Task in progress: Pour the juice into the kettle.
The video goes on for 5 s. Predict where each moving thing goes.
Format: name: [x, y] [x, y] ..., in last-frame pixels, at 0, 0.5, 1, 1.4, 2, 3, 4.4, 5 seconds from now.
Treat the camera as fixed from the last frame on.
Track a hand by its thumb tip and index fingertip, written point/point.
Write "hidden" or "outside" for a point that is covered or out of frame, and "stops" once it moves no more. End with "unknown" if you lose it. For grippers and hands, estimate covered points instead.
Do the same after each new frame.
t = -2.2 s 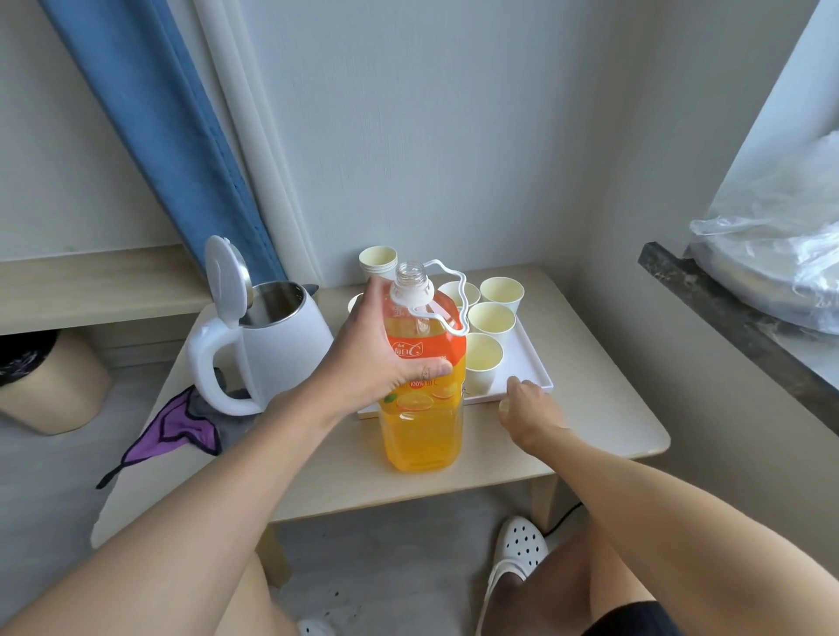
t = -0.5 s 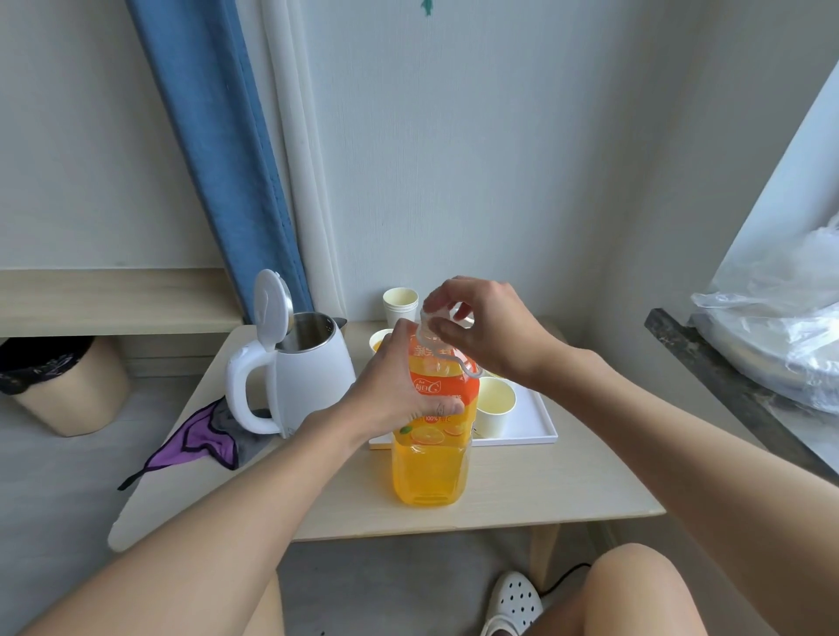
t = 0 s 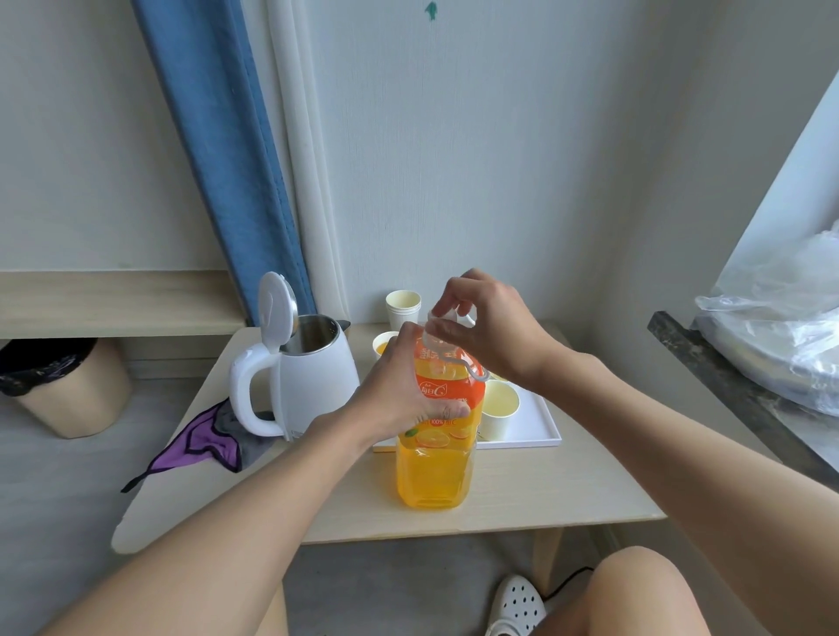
large orange juice bottle: [437, 420] [437, 419] [439, 420] [441, 419] [440, 418] [444, 419] [402, 302] [357, 215]
white bottle cap: [442, 321] [443, 319] hidden hidden hidden hidden [401, 153] [345, 89]
left hand: [478, 409]/[439, 335] [474, 410]/[439, 339] [475, 410]/[438, 335] [474, 409]/[440, 333] [474, 412]/[441, 329] [481, 413]/[447, 320] [444, 332]/[372, 264] [308, 243]/[285, 203]
right hand: [427, 321]/[436, 315] [439, 306]/[453, 307] [433, 321]/[415, 315] [417, 318]/[435, 309] [405, 310]/[439, 309] [421, 304]/[456, 314] [405, 264]/[457, 252] [319, 197]/[377, 176]

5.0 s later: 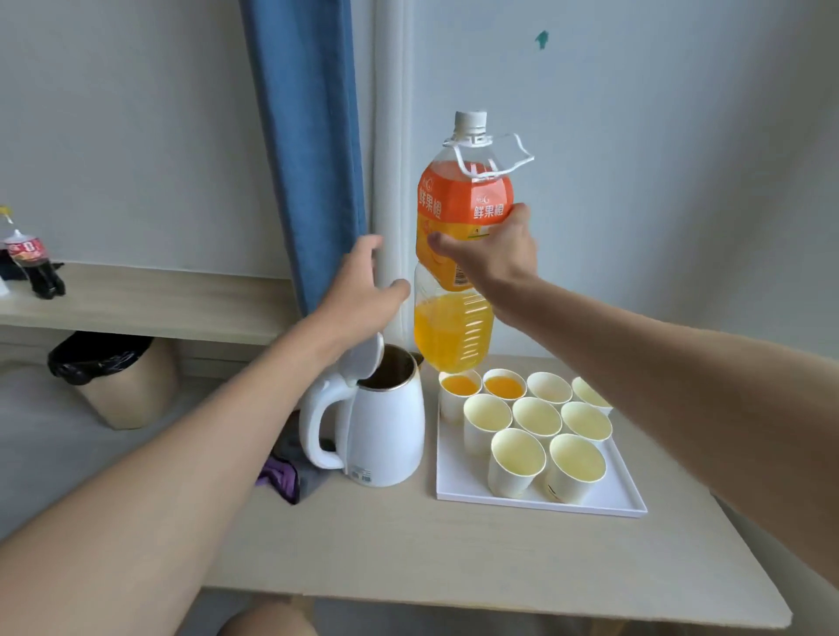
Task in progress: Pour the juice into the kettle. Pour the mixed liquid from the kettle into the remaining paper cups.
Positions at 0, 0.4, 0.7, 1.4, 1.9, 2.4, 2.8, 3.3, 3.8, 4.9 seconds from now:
large orange juice bottle: [461, 252] [418, 265] [419, 299] [421, 309] stops
white bottle cap: [471, 121] [426, 184] [424, 236] stops
white electric kettle: [378, 420] [374, 412] [375, 409] [383, 415] [372, 419] [383, 416] [390, 424] [413, 431] [589, 372] [664, 387]
left hand: [409, 279]/[386, 233] [370, 321]/[371, 300] [361, 315]/[368, 303] [378, 352]/[382, 320] [386, 366]/[401, 352] [354, 363]/[353, 396] [339, 418]/[356, 410] [370, 428]/[369, 397] [584, 405]/[541, 367] [679, 409]/[623, 382]
right hand: [427, 232]/[487, 211] [392, 254]/[440, 243] [394, 293]/[437, 285] [444, 318]/[457, 307] [389, 404]/[406, 391] [340, 425]/[347, 423] [353, 423]/[368, 439] [436, 439]/[439, 439] [667, 355]/[653, 344] [727, 348]/[714, 342]

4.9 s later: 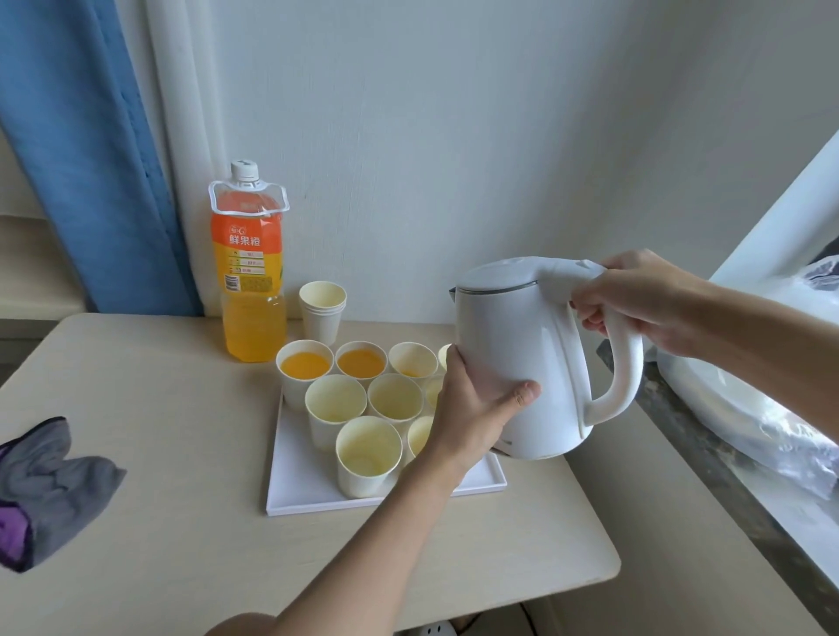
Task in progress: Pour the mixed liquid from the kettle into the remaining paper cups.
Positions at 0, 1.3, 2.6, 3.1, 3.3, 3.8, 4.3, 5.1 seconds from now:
white electric kettle: [527, 358] [528, 364] [537, 372] [535, 371] [537, 371] [541, 371] [538, 370] [539, 362]
left hand: [540, 389]/[486, 356] [527, 385]/[491, 366] [536, 390]/[499, 375] [534, 392]/[498, 377] [537, 391]/[500, 376] [541, 392]/[502, 374] [539, 391]/[502, 374] [537, 383]/[500, 354]
right hand: [590, 318]/[578, 311] [552, 302]/[544, 294] [558, 310]/[552, 306] [558, 310]/[551, 306] [559, 309]/[554, 304] [561, 308]/[558, 304] [556, 307]/[553, 303] [582, 309]/[579, 304]

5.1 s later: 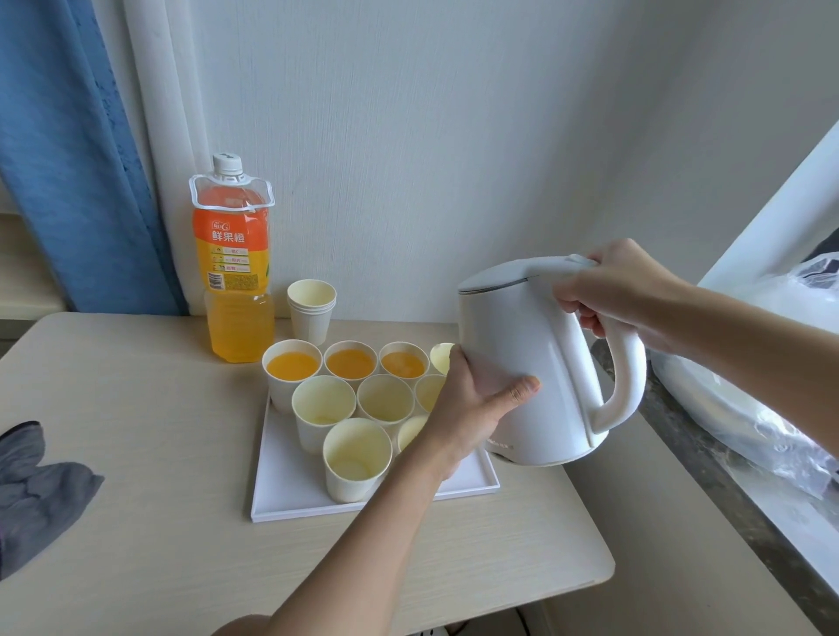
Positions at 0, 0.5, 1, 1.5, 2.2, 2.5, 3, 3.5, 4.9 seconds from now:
white electric kettle: [532, 362] [548, 376] [553, 379] [559, 381] stops
left hand: [530, 384]/[492, 354] [549, 391]/[512, 374] [551, 390]/[515, 378] [562, 389]/[523, 380] [562, 390]/[524, 381] [562, 390]/[526, 381] [564, 391]/[528, 382] [570, 387]/[529, 381] [562, 387]/[527, 378]
right hand: [576, 307]/[573, 302] [573, 308]/[564, 304] [564, 309]/[552, 300] [571, 312]/[560, 308] [571, 310]/[562, 303] [573, 311]/[566, 306] [571, 309]/[564, 304] [570, 306]/[564, 306] [567, 299]/[558, 302]

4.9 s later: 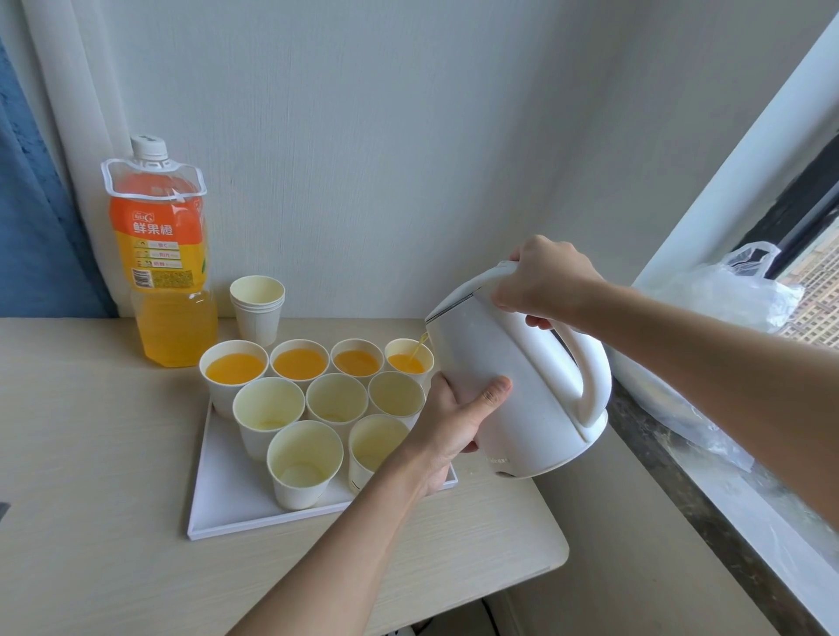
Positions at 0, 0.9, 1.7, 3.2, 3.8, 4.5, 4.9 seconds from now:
white electric kettle: [513, 371] [513, 369] [508, 423] [518, 425] stops
left hand: [512, 379]/[481, 371] [507, 382]/[481, 368] [517, 432]/[471, 417] [520, 435]/[486, 420] stops
right hand: [515, 290]/[508, 293] [524, 292]/[520, 293] [512, 336]/[503, 337] [515, 329]/[506, 334] [513, 329]/[504, 333] [508, 327]/[502, 333] [506, 328]/[499, 334]

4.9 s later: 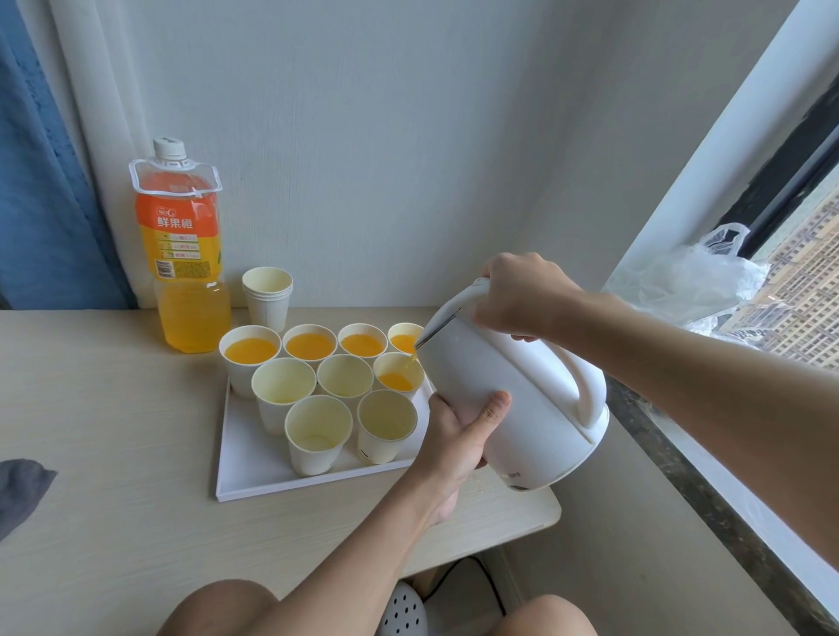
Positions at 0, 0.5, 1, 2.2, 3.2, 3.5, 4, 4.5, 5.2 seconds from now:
white electric kettle: [509, 387] [510, 386] [509, 385] [511, 389] [445, 371] [443, 370] [446, 370] [449, 371] [454, 372]
left hand: [510, 392]/[483, 384] [512, 387]/[485, 382] [514, 386]/[486, 383] [509, 396]/[481, 387] [450, 380]/[420, 376] [446, 380]/[421, 377] [449, 378]/[425, 377] [451, 379]/[430, 377] [455, 382]/[433, 381]
right hand: [496, 303]/[491, 309] [497, 302]/[493, 308] [492, 300]/[489, 305] [499, 306]/[494, 309] [436, 285]/[429, 287] [427, 284]/[421, 287] [422, 283]/[417, 286] stops

